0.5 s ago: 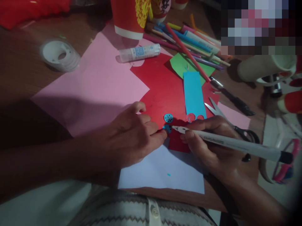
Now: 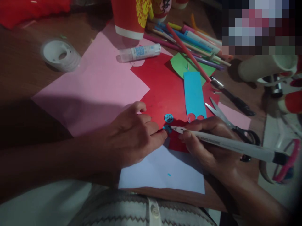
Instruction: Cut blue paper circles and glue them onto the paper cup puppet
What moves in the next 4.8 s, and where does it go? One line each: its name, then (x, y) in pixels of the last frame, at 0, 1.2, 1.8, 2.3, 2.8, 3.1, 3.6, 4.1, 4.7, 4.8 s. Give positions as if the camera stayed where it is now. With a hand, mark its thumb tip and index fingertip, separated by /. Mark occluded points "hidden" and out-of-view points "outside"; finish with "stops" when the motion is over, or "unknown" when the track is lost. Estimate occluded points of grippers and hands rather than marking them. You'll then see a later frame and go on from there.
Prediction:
white marker pen with black end: (229, 144) (230, 143) (234, 141) (230, 144) (226, 144) (225, 150) (227, 144) (226, 143) (231, 142) (233, 142)
right hand: (183, 134)/(188, 133) (183, 135)/(188, 135) (189, 131)/(193, 133) (184, 135)/(190, 134) (181, 135)/(186, 135) (178, 134)/(182, 136) (181, 134)/(187, 134) (181, 134)/(188, 134) (185, 133)/(190, 134) (186, 132)/(192, 133)

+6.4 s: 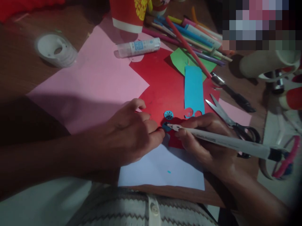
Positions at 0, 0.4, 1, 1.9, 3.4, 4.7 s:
left hand: (149, 136)/(161, 134) (149, 134)/(158, 134) (149, 136)/(160, 135) (147, 134)/(155, 137) stops

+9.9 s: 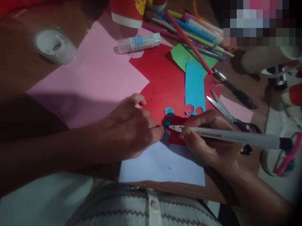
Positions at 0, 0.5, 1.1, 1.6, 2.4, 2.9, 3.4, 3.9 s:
white marker pen with black end: (231, 136) (236, 138) (234, 138) (232, 137) (233, 136) (233, 136) (232, 136) (240, 135)
right hand: (183, 131)/(189, 133) (186, 131)/(193, 134) (185, 132)/(191, 135) (184, 132)/(190, 134) (184, 131)/(190, 134) (184, 131)/(190, 133) (183, 131)/(190, 133) (190, 129)/(196, 132)

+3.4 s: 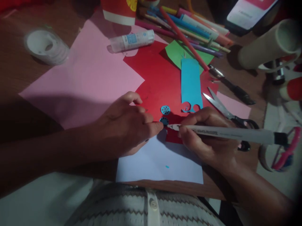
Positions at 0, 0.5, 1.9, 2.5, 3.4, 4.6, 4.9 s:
white marker pen with black end: (227, 133) (235, 132) (231, 131) (232, 131) (235, 130) (231, 132) (230, 132)
right hand: (179, 129)/(186, 131) (186, 127)/(192, 129) (184, 128)/(190, 130) (185, 126)/(190, 129) (187, 126)/(191, 127) (183, 127)/(189, 128) (182, 127)/(189, 130)

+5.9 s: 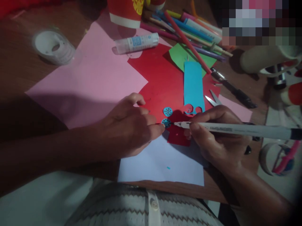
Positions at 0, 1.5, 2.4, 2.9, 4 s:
white marker pen with black end: (239, 129) (232, 133) (235, 135) (232, 136) (233, 137)
right hand: (190, 125)/(194, 127) (185, 128)/(190, 128) (187, 127)/(191, 127) (183, 130)/(188, 126) (182, 129)/(186, 125)

